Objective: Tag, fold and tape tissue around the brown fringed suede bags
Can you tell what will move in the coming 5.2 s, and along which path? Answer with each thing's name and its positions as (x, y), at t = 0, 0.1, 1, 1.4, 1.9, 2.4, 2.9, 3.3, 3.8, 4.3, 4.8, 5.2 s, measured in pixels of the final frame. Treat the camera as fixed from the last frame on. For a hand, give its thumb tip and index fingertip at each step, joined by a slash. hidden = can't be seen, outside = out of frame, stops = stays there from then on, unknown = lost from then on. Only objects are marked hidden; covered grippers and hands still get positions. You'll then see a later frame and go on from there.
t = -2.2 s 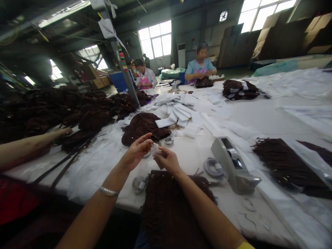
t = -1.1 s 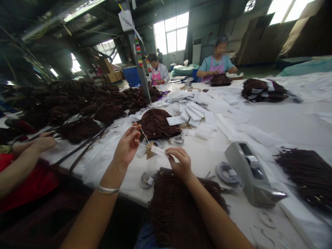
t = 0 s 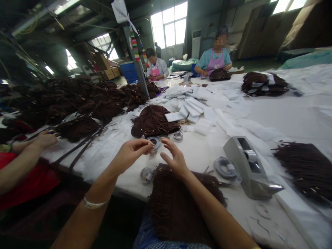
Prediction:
hang tag in clear sleeve with string: (157, 157) (158, 159) hidden hidden hidden (156, 158) hidden hidden hidden hidden hidden (150, 187)
small coiled strap in plastic wrap: (147, 175) (147, 175) (147, 175) (156, 157) stops
left hand: (152, 147)/(153, 145) (160, 151)/(160, 149) unknown
right hand: (161, 154)/(162, 141) (156, 160)/(158, 140) (153, 154)/(152, 154) (158, 155)/(158, 154) (157, 155)/(157, 155) (156, 156)/(156, 156) (161, 161)/(161, 161) (161, 162)/(159, 163) (158, 164)/(158, 165) (157, 164)/(155, 165) (156, 164)/(156, 163) (157, 165)/(154, 161)

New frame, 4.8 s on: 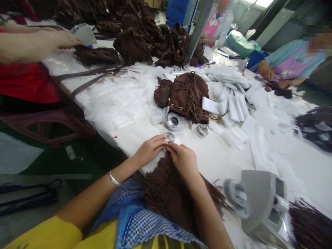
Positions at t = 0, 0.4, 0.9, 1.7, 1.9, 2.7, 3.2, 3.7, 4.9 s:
left hand: (164, 147)/(169, 143) (164, 154)/(166, 152) (164, 152)/(166, 150) (165, 154)/(167, 151) (164, 153)/(166, 151) (164, 154)/(167, 152) (163, 152)/(161, 152) (165, 153)/(164, 150) (165, 153)/(166, 152)

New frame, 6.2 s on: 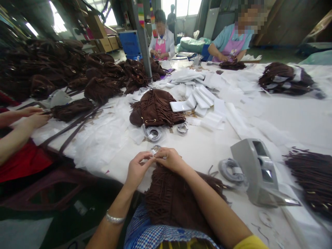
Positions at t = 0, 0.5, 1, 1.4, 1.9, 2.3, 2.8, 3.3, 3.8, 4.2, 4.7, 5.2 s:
brown fringed suede bag: (177, 199) (177, 199) (177, 199) (177, 199) (177, 199) (177, 199) (177, 199) (177, 199) (187, 201) (188, 200) (188, 200) (182, 192)
hang tag in clear sleeve with string: hidden hidden (151, 157) (155, 155) (155, 154) (150, 155) (144, 157) (121, 175) (134, 169) stops
large coiled strap in plastic wrap: (232, 171) (232, 171) (232, 171) (232, 171) (232, 171) (232, 171) (232, 171) (232, 171) (232, 171) (232, 171) (232, 171) (223, 150)
left hand: (154, 159)/(153, 157) (152, 160)/(151, 162) (150, 158)/(150, 152) (151, 156)/(147, 145) (162, 162)/(154, 141) (161, 161)/(157, 144) (152, 156)/(144, 147) (124, 171)/(114, 163) (168, 198)/(171, 179) (163, 177)/(170, 165) (177, 161)/(180, 152) (189, 163)/(187, 160)
right hand: (153, 160)/(152, 160) (155, 159)/(153, 160) (160, 160)/(154, 156) (169, 156)/(164, 148) (159, 157)/(156, 143) (158, 157)/(157, 142) (165, 146)/(164, 142) (168, 141)/(166, 138) (218, 194)/(216, 186) (215, 194)/(216, 178) (232, 169)/(231, 161) (225, 146)/(225, 142)

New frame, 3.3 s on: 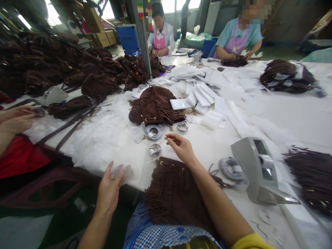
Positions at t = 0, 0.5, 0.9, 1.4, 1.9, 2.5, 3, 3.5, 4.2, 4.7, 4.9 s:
brown fringed suede bag: (177, 194) (187, 200) (187, 196) (187, 195) (181, 191) (190, 184) (186, 183) (186, 185) (186, 182) (186, 181) (184, 172)
hang tag in clear sleeve with string: (121, 173) (134, 167) (134, 167) (134, 167) (134, 167) (134, 167) (134, 167) hidden hidden hidden hidden
large coiled strap in plastic wrap: (231, 169) (231, 169) (231, 169) (231, 169) (224, 149) hidden hidden hidden hidden hidden hidden
small coiled strap in plastic wrap: (155, 151) (155, 151) (155, 151) (155, 151) (155, 151) (155, 151) (155, 151) (158, 144) hidden hidden hidden
left hand: (124, 170)/(113, 161) (168, 197)/(171, 178) (164, 176)/(171, 164) (178, 160)/(181, 151) (189, 161)/(187, 159) (196, 171)/(200, 172) (193, 160)/(193, 156) (159, 143)/(153, 138) (179, 162)/(176, 164) (182, 153)/(185, 151) (184, 143)/(186, 137)
right hand: (168, 140)/(166, 136) (219, 193)/(217, 184) (216, 192)/(216, 176) (233, 168)/(232, 160) (226, 144)/(226, 141) (193, 168)/(190, 166) (193, 154)/(194, 157) (183, 164)/(184, 158) (186, 158)/(188, 161) (190, 152)/(193, 156) (194, 141)/(196, 145)

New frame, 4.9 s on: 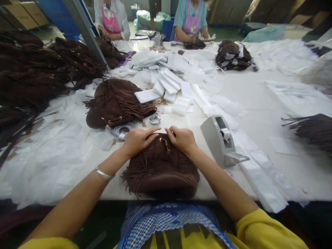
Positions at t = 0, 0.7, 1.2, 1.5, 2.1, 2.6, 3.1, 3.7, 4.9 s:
brown fringed suede bag: (162, 166) (162, 176) (163, 171) (164, 172) (163, 171) (164, 169) (164, 167) (165, 169) (166, 171)
left hand: (156, 137)/(158, 130) (133, 189)/(131, 180) (148, 184)/(138, 171) (145, 183)/(137, 168) (146, 183)/(130, 166) (146, 182)/(138, 169) (144, 182)/(142, 170) (142, 183)/(136, 175) (147, 184)/(144, 172)
right hand: (166, 132)/(170, 135) (196, 184)/(192, 172) (189, 182)/(189, 167) (189, 184)/(191, 167) (185, 185)/(189, 179) (189, 185)/(193, 174) (185, 184)/(184, 178) (184, 181)/(186, 173) (191, 192)/(188, 181)

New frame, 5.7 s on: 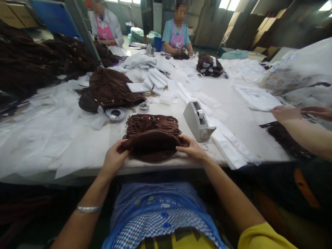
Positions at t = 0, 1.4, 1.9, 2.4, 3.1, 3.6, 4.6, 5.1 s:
left hand: (133, 149)/(130, 141) (124, 153)/(125, 146) (152, 153)/(155, 152) (148, 163)/(155, 153) (138, 148)/(142, 142) (128, 129)/(133, 123) unknown
right hand: (177, 148)/(176, 139) (175, 148)/(178, 148) (185, 147)/(185, 147) (170, 160)/(164, 151) (154, 154)/(148, 145) (154, 154)/(149, 145) (97, 129)/(101, 136) unknown

